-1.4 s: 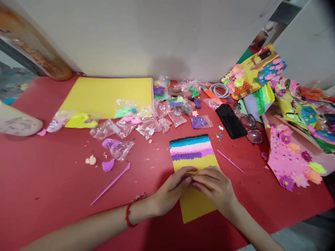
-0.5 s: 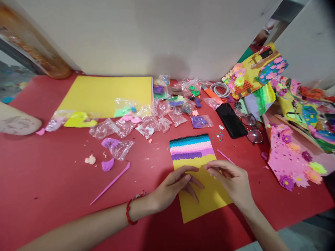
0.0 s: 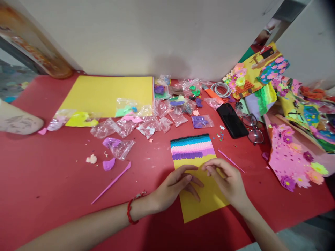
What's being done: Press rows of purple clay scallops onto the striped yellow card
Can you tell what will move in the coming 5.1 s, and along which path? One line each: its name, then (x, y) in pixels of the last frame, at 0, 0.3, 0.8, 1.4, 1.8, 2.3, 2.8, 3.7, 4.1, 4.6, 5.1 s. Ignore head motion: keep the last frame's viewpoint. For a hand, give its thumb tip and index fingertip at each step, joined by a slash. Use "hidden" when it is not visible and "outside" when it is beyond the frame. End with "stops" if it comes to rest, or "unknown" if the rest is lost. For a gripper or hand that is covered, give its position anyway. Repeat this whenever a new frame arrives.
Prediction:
left hand: (194, 177)/(199, 172) (194, 176)/(197, 174) (194, 177)/(196, 174) (194, 176)/(196, 174) (194, 176)/(197, 175) (195, 175)/(197, 174) (197, 175)/(198, 174) (197, 177)/(198, 179) stops
right hand: (207, 166)/(203, 169) (213, 163)/(210, 164) (209, 159)/(205, 160) (205, 154)/(201, 153) (205, 154)/(200, 153) (213, 160)/(204, 154) (213, 164)/(204, 160) (211, 164)/(207, 164) (212, 154)/(207, 156) (209, 153)/(207, 154) (207, 153)/(204, 154)

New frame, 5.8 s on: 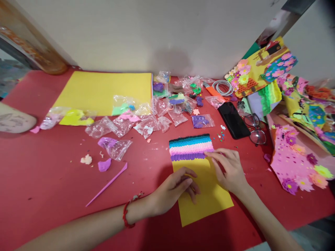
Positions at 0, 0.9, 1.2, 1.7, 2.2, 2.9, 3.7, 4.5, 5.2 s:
yellow card with clay stripes: (197, 176) (197, 176) (197, 176) (197, 176) (197, 176) (193, 185) stops
left hand: (195, 179)/(195, 180) (196, 180)/(197, 181) (196, 184)/(199, 179) (198, 185)/(197, 196) (194, 195)/(196, 199) (216, 214)/(216, 214) (211, 201)/(216, 196) (212, 199)/(212, 195) (211, 199)/(214, 192)
right hand: (215, 159)/(206, 154) (219, 166)/(211, 163) (197, 188)/(193, 189) (197, 188)/(195, 188) (215, 164)/(215, 166) (209, 161)/(207, 162) (205, 160)/(201, 159) (215, 167)/(203, 159) (221, 172)/(211, 169)

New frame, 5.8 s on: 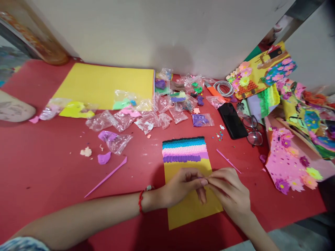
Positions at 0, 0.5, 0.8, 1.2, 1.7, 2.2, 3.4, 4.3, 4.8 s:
left hand: (210, 179)/(206, 190) (208, 186)/(204, 191) (207, 184)/(204, 190) (206, 184)/(203, 191) (208, 184)/(204, 189) (207, 183)/(204, 191) (206, 175)/(201, 182) stops
right hand: (212, 180)/(208, 182) (209, 160)/(203, 158) (205, 158)/(202, 158) (203, 157)/(201, 156) (211, 166)/(202, 157) (213, 169)/(201, 158) (210, 158)/(205, 159) (217, 156)/(215, 155) (207, 158)/(203, 158)

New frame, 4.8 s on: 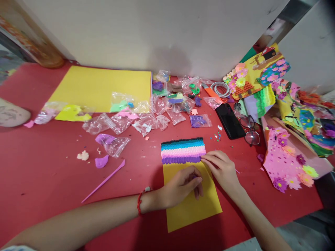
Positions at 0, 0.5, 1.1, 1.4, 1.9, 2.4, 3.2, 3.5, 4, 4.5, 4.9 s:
right hand: (205, 159)/(201, 159) (210, 162)/(202, 156) (210, 169)/(200, 159) (219, 172)/(210, 170) (205, 180)/(203, 181) (216, 168)/(212, 167) (214, 160)/(210, 159) (214, 159)/(210, 158) (206, 158)/(203, 159) (205, 158)/(202, 158) (213, 166)/(203, 159)

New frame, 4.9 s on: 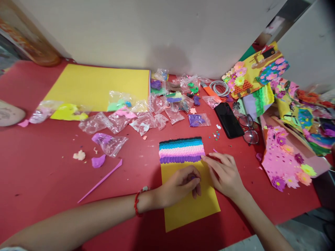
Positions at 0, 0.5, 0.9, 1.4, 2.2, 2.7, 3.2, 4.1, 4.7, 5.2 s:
small lump of dark purple clay: (194, 176) hidden hidden hidden (197, 182) (197, 182) (197, 181) (196, 180) (196, 179) (196, 182)
left hand: (204, 178)/(199, 182) (204, 178)/(199, 183) (202, 177)/(200, 184) (204, 179)/(199, 187) (205, 183)/(199, 187) (204, 183)/(199, 188) (205, 181)/(199, 187) (205, 181)/(199, 188) (204, 182)/(200, 187) (202, 184)/(200, 191)
right hand: (212, 165)/(202, 159) (212, 167)/(202, 161) (213, 179)/(206, 176) (211, 178)/(210, 182) (213, 156)/(208, 154) (212, 157)/(206, 155) (207, 157)/(205, 157) (216, 161)/(207, 156) (213, 165)/(203, 158) (213, 170)/(204, 162)

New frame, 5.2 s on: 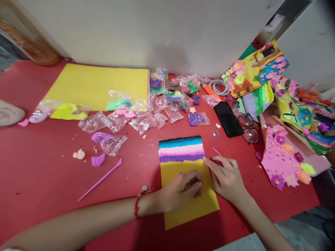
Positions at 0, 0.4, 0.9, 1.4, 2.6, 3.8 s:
small lump of dark purple clay: (195, 181) (196, 180) (201, 177) (215, 186) (209, 137) (204, 133)
clear plastic bag of dark purple clay: (198, 119) (198, 119) (198, 119) (198, 119) (198, 119) (189, 121)
left hand: (201, 182)/(199, 189) (203, 182)/(201, 190) (207, 178)/(208, 199) (165, 179)/(170, 175) (161, 132)/(162, 134) (196, 143)/(192, 147)
right hand: (212, 168)/(203, 161) (215, 180)/(208, 176) (205, 183)/(199, 180) (214, 185)/(210, 184) (209, 136)/(207, 134) (197, 136)/(203, 130)

